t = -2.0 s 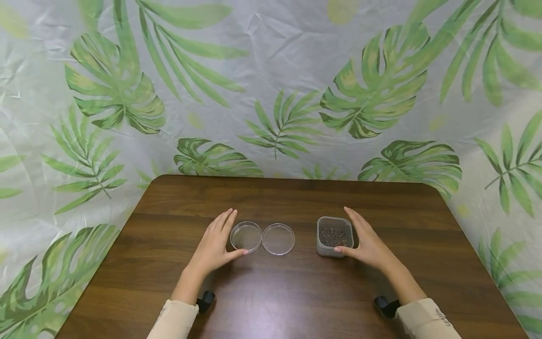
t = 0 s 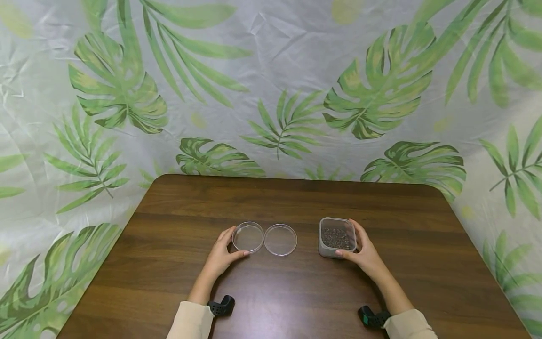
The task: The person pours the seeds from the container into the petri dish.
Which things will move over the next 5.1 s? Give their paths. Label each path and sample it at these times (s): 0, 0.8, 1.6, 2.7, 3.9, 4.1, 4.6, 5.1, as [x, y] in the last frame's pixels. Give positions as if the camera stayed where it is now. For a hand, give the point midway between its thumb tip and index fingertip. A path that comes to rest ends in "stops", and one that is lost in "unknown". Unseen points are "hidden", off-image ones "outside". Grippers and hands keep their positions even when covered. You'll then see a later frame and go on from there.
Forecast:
square clear plastic seed container: [338, 236] [339, 234] [335, 225] [313, 211] [283, 210] [281, 211] [275, 213] [272, 215]
right hand: [347, 234] [348, 231] [344, 222] [322, 208] [289, 208] [286, 209] [281, 211] [277, 213]

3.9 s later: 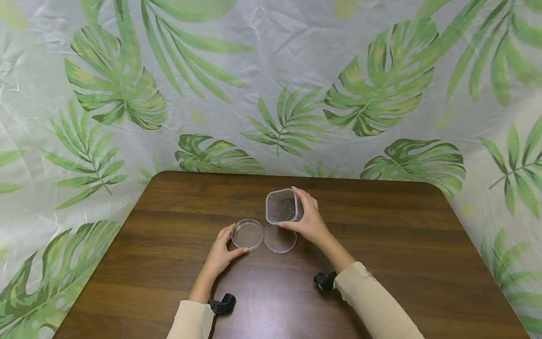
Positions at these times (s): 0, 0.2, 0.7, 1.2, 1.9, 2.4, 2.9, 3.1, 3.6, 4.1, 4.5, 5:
square clear plastic seed container: [283, 207] [280, 208] [275, 210] [272, 213] [267, 215] [264, 217] [263, 217] [262, 218] stops
right hand: [288, 205] [286, 206] [281, 208] [276, 210] [271, 214] [269, 216] [266, 216] unknown

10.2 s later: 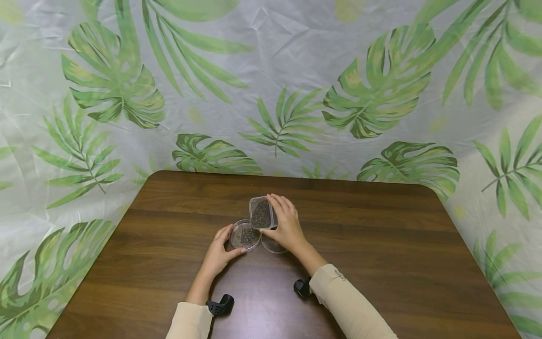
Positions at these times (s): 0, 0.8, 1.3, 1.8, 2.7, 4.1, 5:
square clear plastic seed container: [263, 213] [265, 211] [267, 211] [271, 212] [282, 213] [311, 215] [326, 217]
right hand: [267, 213] [272, 210] [275, 210] [278, 211] [291, 211] [320, 214] [335, 216]

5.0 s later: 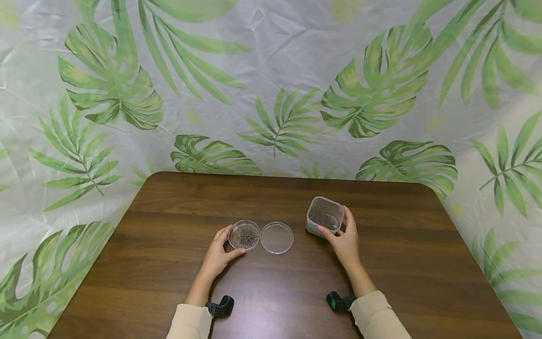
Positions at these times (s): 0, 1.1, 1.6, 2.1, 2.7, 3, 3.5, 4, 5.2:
right hand: [334, 215] [340, 217] [341, 217] [342, 218] [344, 217] [344, 216] [343, 215] [334, 216] [306, 227]

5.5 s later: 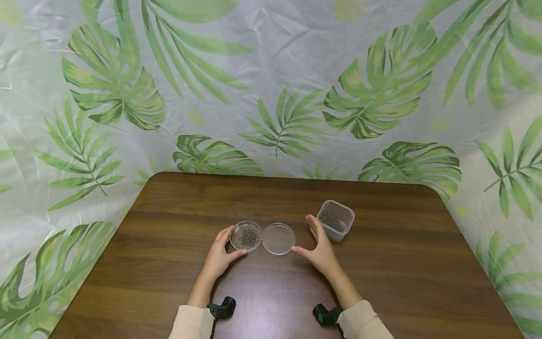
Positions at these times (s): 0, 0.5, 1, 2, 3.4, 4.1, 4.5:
right hand: [304, 231] [299, 234] [293, 234] [285, 236] [283, 237] [282, 234] [280, 232]

